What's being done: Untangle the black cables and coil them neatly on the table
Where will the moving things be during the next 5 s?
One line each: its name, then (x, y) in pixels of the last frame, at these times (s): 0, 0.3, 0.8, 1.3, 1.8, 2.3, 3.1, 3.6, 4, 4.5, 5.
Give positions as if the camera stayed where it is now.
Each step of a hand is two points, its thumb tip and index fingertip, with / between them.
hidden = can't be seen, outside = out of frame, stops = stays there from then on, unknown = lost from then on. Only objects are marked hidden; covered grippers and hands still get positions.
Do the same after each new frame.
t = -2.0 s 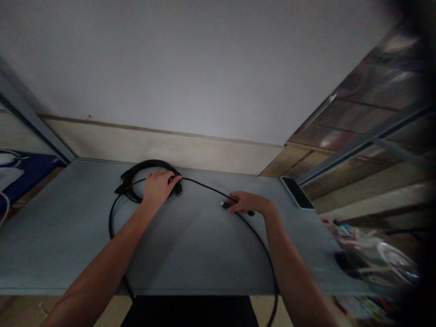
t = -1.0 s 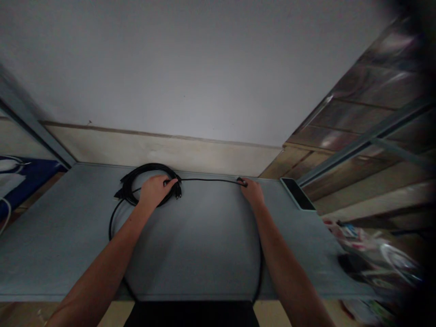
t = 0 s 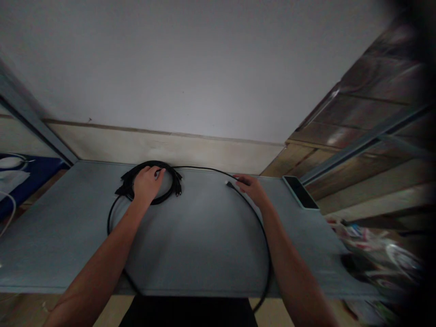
black HDMI cable: (203, 168) (202, 166) (209, 176) (212, 175) (211, 174) (201, 166) (220, 161) (212, 134) (220, 148) (210, 165) (208, 173)
left hand: (164, 169)/(160, 171) (163, 169)/(161, 170) (172, 174)/(168, 175) (173, 175)/(168, 177) (173, 175)/(166, 180) (161, 167)/(157, 170) (175, 182)/(172, 187) (176, 174)/(179, 176) (187, 186)/(189, 180) (188, 181)/(189, 189) (195, 189)/(193, 189)
right hand: (235, 181)/(232, 177) (230, 182)/(229, 183) (245, 180)/(244, 180) (249, 181)/(247, 173) (245, 179)/(247, 174) (234, 178)/(231, 173) (263, 169)/(263, 174) (239, 182)/(239, 180) (239, 185)/(232, 187) (223, 189)/(214, 194) (227, 177)/(225, 181)

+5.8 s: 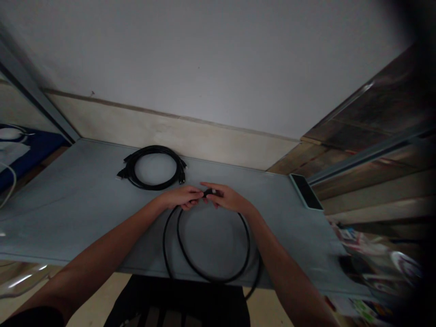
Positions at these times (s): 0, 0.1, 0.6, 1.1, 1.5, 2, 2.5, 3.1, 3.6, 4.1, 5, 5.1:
black HDMI cable: (206, 193) (206, 192) (211, 177) (214, 172) (208, 179) (217, 171) (211, 180) (214, 173) (208, 178) (215, 167) (218, 168) (216, 171)
left hand: (207, 193)/(205, 201) (207, 193)/(205, 200) (197, 178)/(198, 184) (197, 178)/(202, 184) (196, 178)/(195, 185) (199, 178)/(203, 182) (199, 181)/(204, 186) (197, 177)/(202, 182) (198, 178)/(202, 183) (197, 177)/(199, 180) (199, 182)/(201, 180) (199, 182)/(200, 182)
right hand: (207, 195)/(200, 186) (205, 196)/(200, 194) (225, 180)/(227, 184) (230, 174)/(224, 168) (220, 184)/(215, 180) (232, 172)/(227, 173) (220, 182)/(214, 179) (227, 176)/(224, 176) (217, 181)/(212, 175) (231, 172)/(225, 171) (237, 171)/(233, 172) (232, 176)/(228, 176)

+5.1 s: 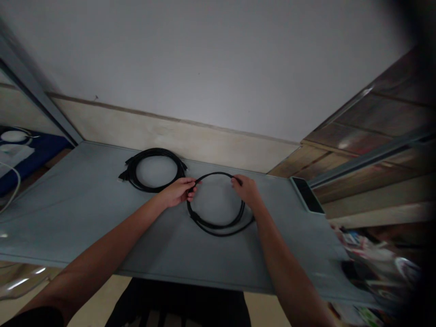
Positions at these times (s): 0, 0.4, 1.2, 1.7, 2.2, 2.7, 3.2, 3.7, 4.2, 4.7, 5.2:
black HDMI cable: (216, 174) (216, 178) (218, 174) (215, 174) (212, 180) (208, 186) (206, 188) (208, 188) (211, 174) (213, 178) (206, 171)
left hand: (199, 185)/(200, 184) (200, 184)/(202, 183) (204, 190)/(207, 181) (197, 194)/(195, 195) (201, 187)/(200, 187) (200, 182)/(201, 187) (201, 186)/(200, 183) (202, 187)/(198, 185) (197, 176)/(197, 185) (199, 181)/(200, 189) (194, 174)/(194, 176)
right hand: (232, 178)/(229, 179) (229, 178)/(224, 177) (232, 176)/(228, 175) (228, 180)/(226, 175) (229, 188)/(222, 187) (219, 185)/(213, 184) (210, 193)/(205, 184) (211, 193)/(208, 186) (226, 177)/(224, 180) (224, 179)/(221, 181) (223, 180)/(221, 185)

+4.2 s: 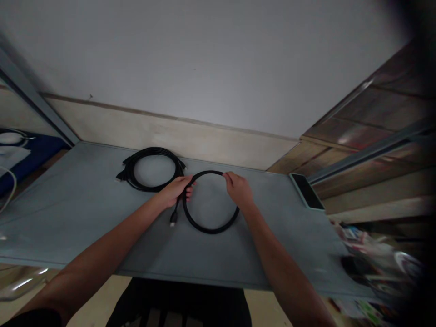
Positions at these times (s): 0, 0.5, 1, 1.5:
left hand: (195, 175)/(195, 184) (198, 179)/(198, 188) (192, 172)/(192, 175) (195, 176)/(189, 189)

